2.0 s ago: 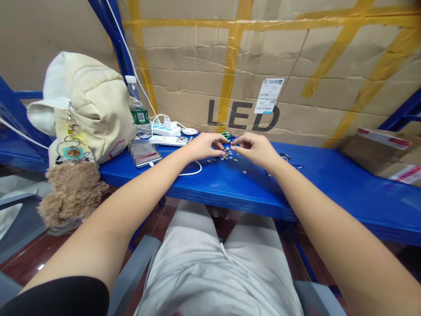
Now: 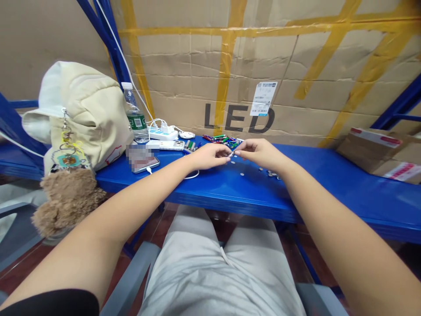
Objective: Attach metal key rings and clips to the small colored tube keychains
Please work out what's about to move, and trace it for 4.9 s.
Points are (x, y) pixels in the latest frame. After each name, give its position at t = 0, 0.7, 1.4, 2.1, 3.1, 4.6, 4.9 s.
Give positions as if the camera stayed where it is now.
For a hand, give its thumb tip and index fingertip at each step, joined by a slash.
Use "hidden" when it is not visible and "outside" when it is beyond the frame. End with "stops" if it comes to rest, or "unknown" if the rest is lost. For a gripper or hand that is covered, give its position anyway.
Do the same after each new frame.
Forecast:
blue tube keychain: (228, 155) (233, 162) (232, 148) (230, 146) (229, 145) (228, 150) (226, 145)
metal end cap with key ring: (235, 154) (238, 164) (236, 151) (235, 146) (233, 143) (232, 151) (229, 145)
left hand: (229, 160)/(233, 158) (232, 164)/(236, 167) (231, 151)/(236, 147) (231, 149)/(234, 145) (232, 148)/(231, 147) (231, 151)/(230, 151) (230, 145)/(230, 145)
right hand: (234, 152)/(236, 154) (235, 166)/(243, 169) (233, 142)/(238, 156) (235, 142)/(239, 158) (233, 146)/(235, 151) (230, 149)/(233, 161) (260, 154)/(266, 157)

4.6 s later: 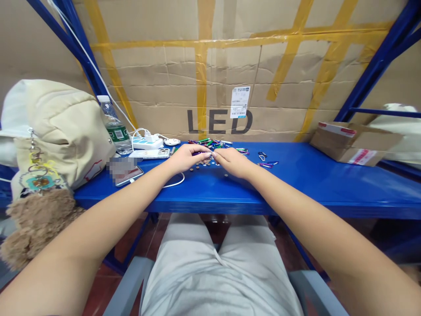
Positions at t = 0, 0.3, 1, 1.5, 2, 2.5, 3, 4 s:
metal end cap with key ring: (213, 154) (211, 149) (210, 146) (215, 156) (214, 155) (215, 155) hidden hidden
purple carabiner clip: hidden hidden (246, 144) (221, 157) (215, 158) (215, 159) (219, 166) hidden
left hand: (211, 155)/(212, 155) (211, 150)/(212, 149) (210, 150)/(213, 146) (214, 158)/(213, 157) (216, 158)/(212, 163) (213, 156)/(213, 155) (214, 160)/(214, 164) (212, 165)/(214, 150)
right hand: (211, 153)/(216, 164) (240, 155)/(246, 157) (247, 148)/(251, 150) (225, 161)/(225, 161) (215, 160)/(211, 153) (218, 157)/(220, 157) (216, 168)/(219, 164) (219, 160)/(226, 165)

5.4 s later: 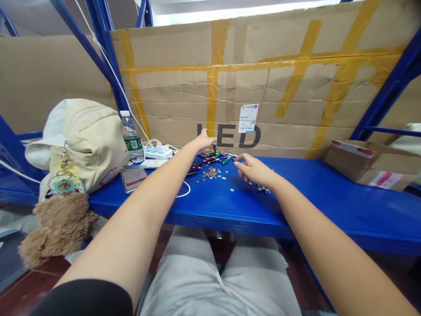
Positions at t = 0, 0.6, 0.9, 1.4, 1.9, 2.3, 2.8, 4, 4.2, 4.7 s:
purple tube keychain: hidden hidden (206, 160) (214, 159) (219, 165) (220, 167) (218, 167) (210, 157) (211, 161) (212, 162)
left hand: (217, 138)/(209, 129) (199, 168)/(197, 169) (207, 162)/(207, 159) (214, 161)/(213, 156) (219, 172)/(222, 167) (219, 173)/(222, 169) (218, 173)/(221, 170) (211, 160)/(213, 154) (210, 164)/(212, 160) (211, 167)/(215, 164)
right hand: (235, 162)/(234, 161) (219, 175)/(217, 176) (216, 178)/(216, 179) (225, 167)/(224, 168) (225, 163)/(223, 162) (223, 165)/(222, 161) (222, 166)/(221, 169) (206, 179)/(207, 181) (216, 165)/(217, 166) (217, 163)/(217, 159)

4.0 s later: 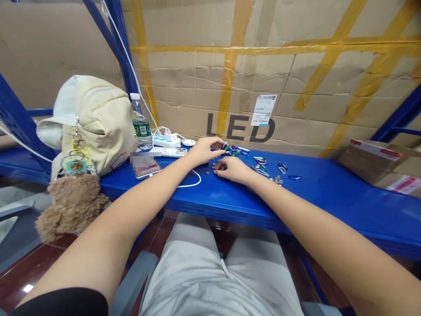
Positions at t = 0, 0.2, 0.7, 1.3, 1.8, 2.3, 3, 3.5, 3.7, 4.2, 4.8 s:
purple tube keychain: (222, 148) (222, 153) (223, 154) (220, 154) (222, 157) (222, 157) (220, 158) (222, 159) stops
left hand: (223, 151)/(225, 146) (221, 156)/(223, 152) (222, 159)/(226, 156) (221, 158)/(224, 154) (220, 162)/(224, 159) (221, 162)/(225, 158) (219, 162)/(223, 158) (220, 164)/(224, 160) stops
right hand: (216, 171)/(217, 173) (228, 157)/(228, 158) (230, 155)/(229, 151) (227, 168)/(225, 168) (230, 156)/(230, 156) (232, 158)/(229, 154) (235, 170)/(235, 171) (233, 162)/(237, 166) (229, 159)/(235, 164) (255, 159)/(258, 161) (258, 168)/(258, 168)

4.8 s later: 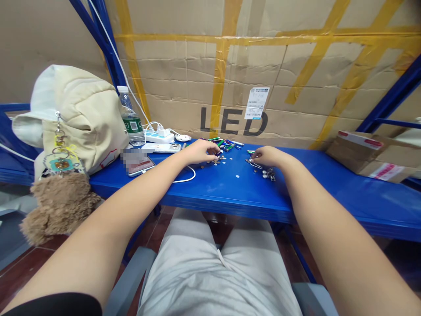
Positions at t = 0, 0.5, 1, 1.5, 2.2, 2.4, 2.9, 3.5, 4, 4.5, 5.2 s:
purple tube keychain: (218, 154) (218, 155) (218, 156) (219, 157) (222, 157) (223, 157) (227, 153) (224, 153) (224, 152) (224, 153) (223, 149)
metal end cap with key ring: hidden (237, 168) (232, 170) (231, 152) (228, 155) (228, 156) (231, 154) (228, 152) (229, 152) (228, 152) (227, 148)
left hand: (217, 158)/(220, 154) (216, 160)/(220, 155) (216, 161)/(220, 155) (218, 160)/(223, 156) (220, 162)/(225, 158) (220, 161)/(226, 159) (224, 154)/(223, 156) (221, 157)/(226, 155) (221, 156)/(226, 154) (221, 156)/(227, 154) (223, 153)/(225, 150)
right hand: (252, 161)/(252, 162) (246, 157)/(246, 158) (234, 173)/(231, 172) (228, 154)/(231, 150) (230, 155)/(227, 155) (232, 155)/(226, 153) (226, 154)/(232, 151) (230, 153)/(226, 155) (231, 152)/(227, 154) (228, 153)/(232, 162) (241, 140)/(241, 150)

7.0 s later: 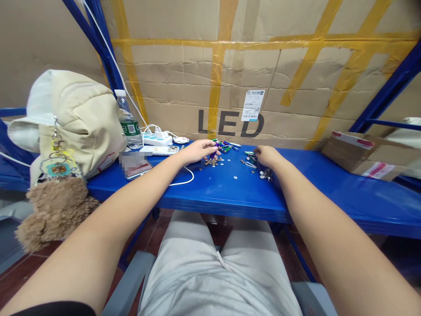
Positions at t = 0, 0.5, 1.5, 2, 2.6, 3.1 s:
blue carabiner clip: hidden (254, 157) (225, 154) (223, 155) (224, 149) (225, 147)
left hand: (220, 148)/(220, 151) (221, 150)/(220, 153) (222, 153)/(216, 157) (223, 154)/(215, 158) (223, 163)/(217, 165) (221, 156)/(219, 152)
right hand: (258, 156)/(253, 155) (254, 160)/(253, 160) (225, 156)/(229, 162) (222, 162)/(223, 161) (225, 156)/(227, 156) (225, 154)/(226, 157)

